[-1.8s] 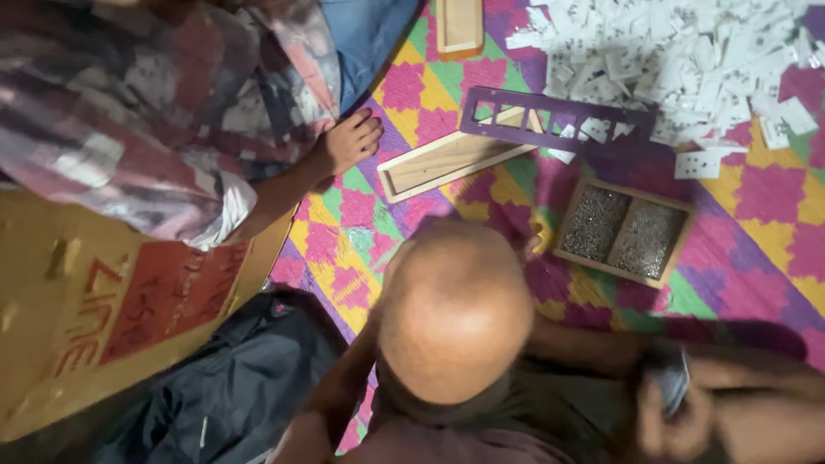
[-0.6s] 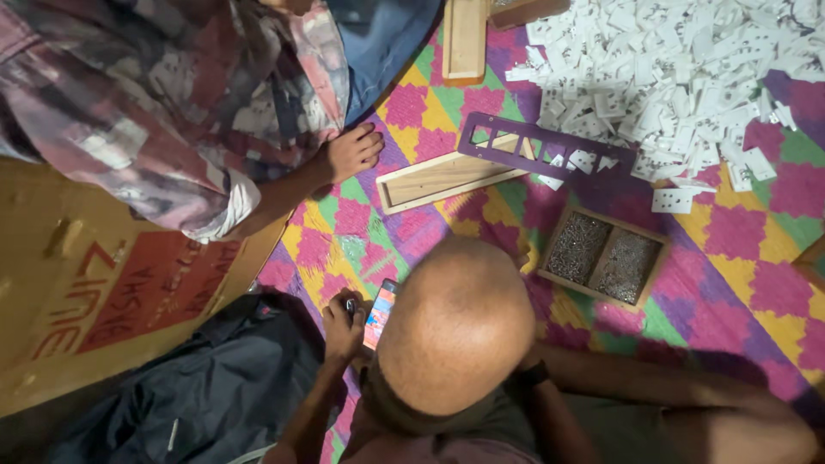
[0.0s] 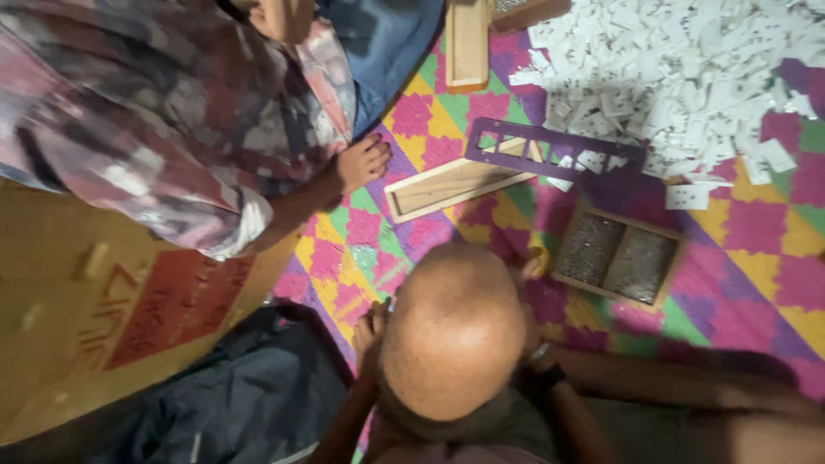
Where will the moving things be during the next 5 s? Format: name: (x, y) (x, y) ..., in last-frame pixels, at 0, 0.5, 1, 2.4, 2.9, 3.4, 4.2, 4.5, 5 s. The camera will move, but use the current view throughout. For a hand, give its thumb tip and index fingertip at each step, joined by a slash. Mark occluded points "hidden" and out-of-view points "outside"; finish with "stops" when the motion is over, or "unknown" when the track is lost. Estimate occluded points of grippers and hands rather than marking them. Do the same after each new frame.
purple switchboard faceplate: (554, 152) (554, 152) (554, 152) (566, 258) (531, 256) (527, 257) (504, 265) (509, 263) (521, 255)
long shallow wooden box: (462, 180) (462, 180) (462, 176) (440, 167) (480, 173) stops
left hand: (389, 316)/(375, 290) (395, 319)/(373, 291) (471, 216)/(458, 177) (459, 191)/(452, 137) (477, 197)/(466, 145) (367, 209)/(329, 182) (415, 242)/(387, 212) (433, 249)/(410, 220) (478, 276)/(461, 227)
right hand: (485, 314)/(490, 299) (486, 305)/(487, 291) (602, 259)/(608, 262) (594, 250)/(588, 243) (571, 248)/(561, 244) (558, 249)/(543, 242) (556, 261)/(543, 258) (555, 262)/(540, 259) (557, 260)/(546, 255)

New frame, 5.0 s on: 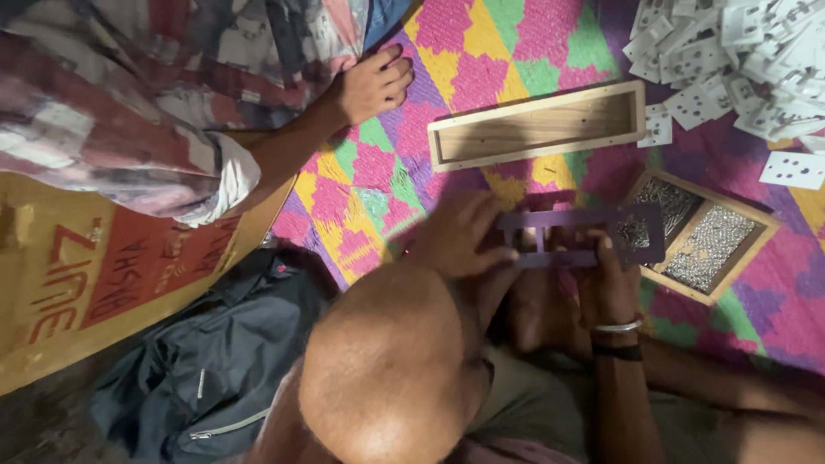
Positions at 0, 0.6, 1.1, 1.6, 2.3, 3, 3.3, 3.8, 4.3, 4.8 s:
purple switchboard faceplate: (567, 238) (616, 222) (610, 142) (585, 109) (660, 136) (651, 160) (632, 137) (675, 177) (667, 183) (666, 190)
white five-pin socket: hidden hidden hidden hidden (558, 182) (551, 187) (532, 178) (551, 196) (560, 195) (570, 201)
left hand: (510, 256)/(498, 194) (433, 82)/(439, 61) (467, 143)/(505, 131) (460, 125)/(508, 115) (535, 143)/(557, 137) (562, 183)/(571, 160) (546, 179)/(547, 142) (543, 159)/(581, 144) (559, 153)/(599, 139) (572, 149)/(615, 135)
right hand: (605, 241)/(592, 233) (638, 245)/(627, 226) outside/(809, 55) unknown

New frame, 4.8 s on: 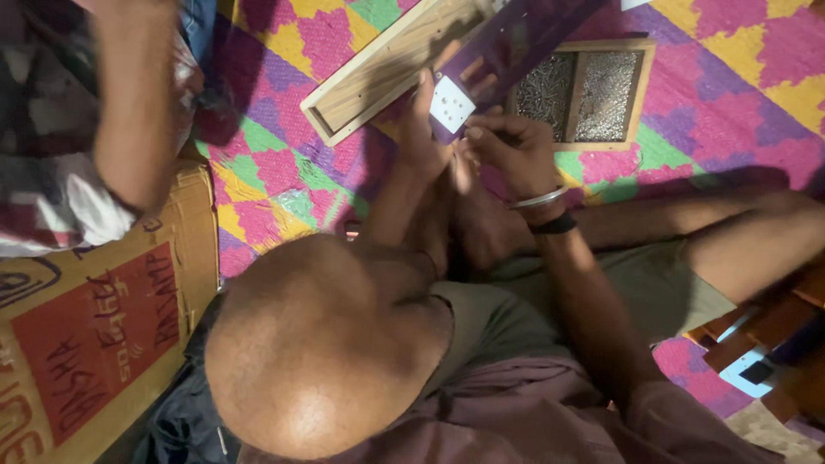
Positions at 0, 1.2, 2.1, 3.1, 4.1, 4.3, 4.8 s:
purple switchboard faceplate: (518, 45) (495, 39) (545, 52) (573, 57) (587, 58) (581, 43) (568, 63)
white five-pin socket: (451, 104) (441, 97) (460, 110) (465, 111) (549, 69) (533, 78) (502, 103)
left hand: (419, 51)/(461, 19) (412, 57)/(442, 24) (438, 61)/(485, 38) (432, 28)/(483, 4) (494, 201)/(504, 187) (476, 249)/(473, 243) (506, 124)/(522, 98)
right hand: (476, 131)/(469, 123) (536, 104)/(539, 92) (469, 111)/(473, 96) (544, 63)/(550, 60) (567, 44)/(567, 43) (529, 56)/(546, 42) (548, 68)/(555, 59)

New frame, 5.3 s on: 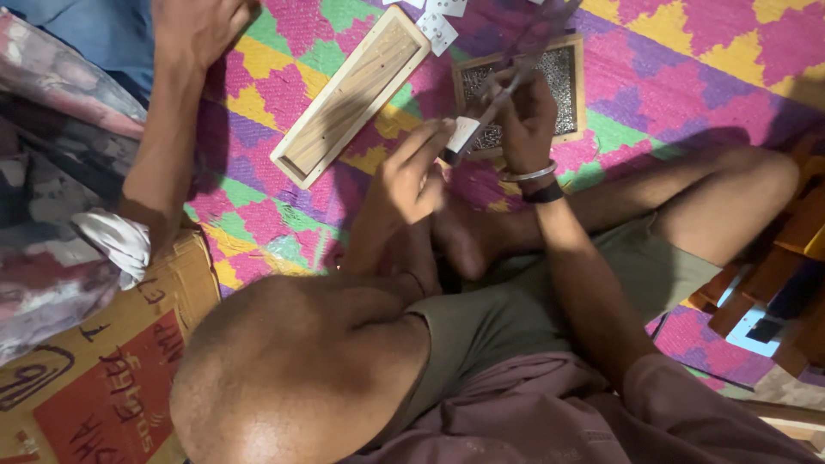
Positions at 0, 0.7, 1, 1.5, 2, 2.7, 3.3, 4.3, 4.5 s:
purple switchboard faceplate: (509, 80) (553, 59) (544, 59) (530, 60) (459, 64) (487, 62) (493, 64) (539, 51) (544, 61)
white five-pin socket: (462, 135) (435, 127) (428, 135) (438, 141) (410, 138) (426, 141) (432, 143) (465, 133) (469, 133)
left hand: (431, 171)/(446, 136) (461, 148)/(416, 77) (416, 113)/(409, 89) (462, 159)/(416, 86) (443, 139)/(389, 67) (457, 143)/(407, 67) (460, 141)/(415, 71) (473, 150)/(493, 110) (464, 140)/(484, 98)
right hand: (491, 82)/(499, 70) (503, 94)/(497, 77) (490, 105)/(485, 89) (495, 99)/(489, 81) (486, 118)/(480, 111) (459, 148)/(462, 144) (449, 156)/(450, 146) (517, 86)/(525, 95) (514, 85)/(526, 96)

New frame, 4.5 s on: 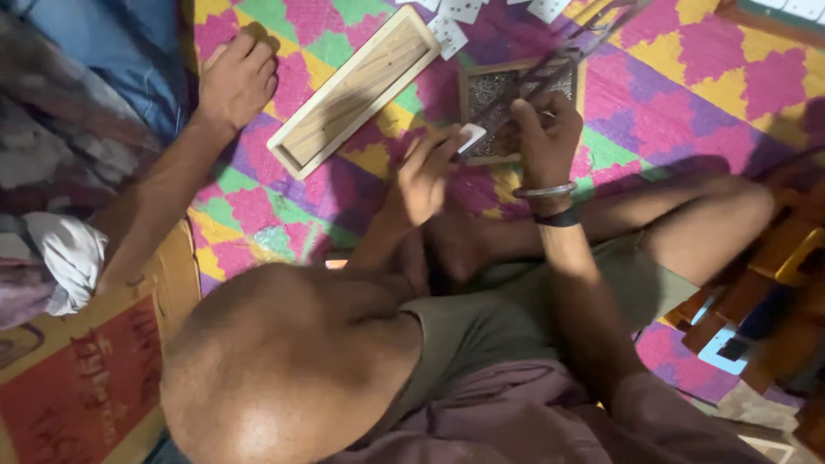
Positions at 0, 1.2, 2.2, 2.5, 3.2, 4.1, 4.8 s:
purple switchboard faceplate: (548, 75) (495, 63) (480, 67) (476, 66) (473, 65) (452, 52) (482, 70)
white five-pin socket: (470, 137) (447, 130) (442, 128) (441, 128) (435, 129) (426, 115) (442, 127)
left hand: (465, 144)/(489, 104) (452, 113)/(445, 78) (447, 110)/(441, 75) (446, 111)/(438, 77) (443, 104)/(433, 69) (423, 113)/(414, 90) (447, 114)/(435, 80)
right hand: (515, 95)/(525, 107) (529, 117)/(527, 116) (457, 131)/(456, 127) (452, 127)/(455, 120) (444, 127)/(450, 118) (439, 167)/(447, 132) (529, 111)/(528, 113)

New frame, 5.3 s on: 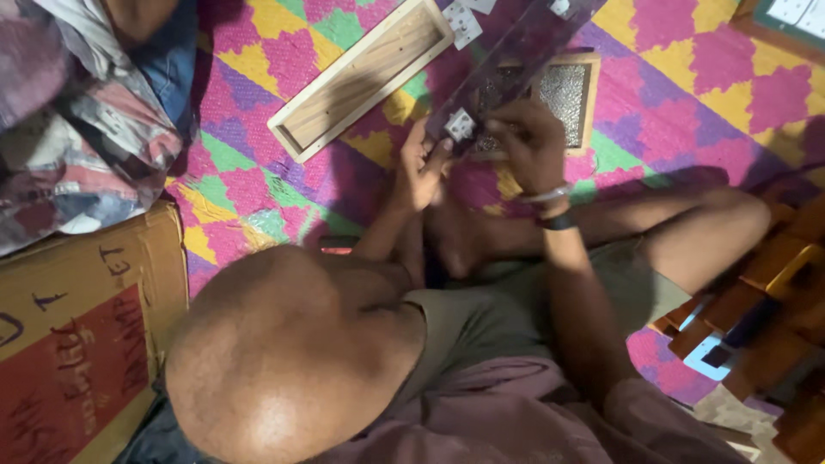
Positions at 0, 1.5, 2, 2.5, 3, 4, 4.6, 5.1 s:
purple switchboard faceplate: (513, 58) (522, 50) (531, 61) (552, 43) (434, 30) (523, 88) (516, 100) (525, 104)
white five-pin socket: (460, 125) (452, 134) (459, 138) (465, 130) (407, 144) hidden hidden hidden
white switch module: hidden hidden hidden hidden hidden hidden outside (472, 138)
left hand: (470, 103)/(467, 62) (470, 113)/(466, 62) (470, 123)/(469, 79) (496, 159)/(494, 78) (455, 103)/(391, 33) (464, 134)/(447, 60) (486, 154)/(455, 59) (487, 158)/(456, 78)
right hand: (487, 113)/(490, 101) (457, 95)/(473, 95) (457, 101)/(484, 89) (501, 83)/(520, 84) outside (457, 135)/(456, 130) outside (476, 135)/(473, 115)

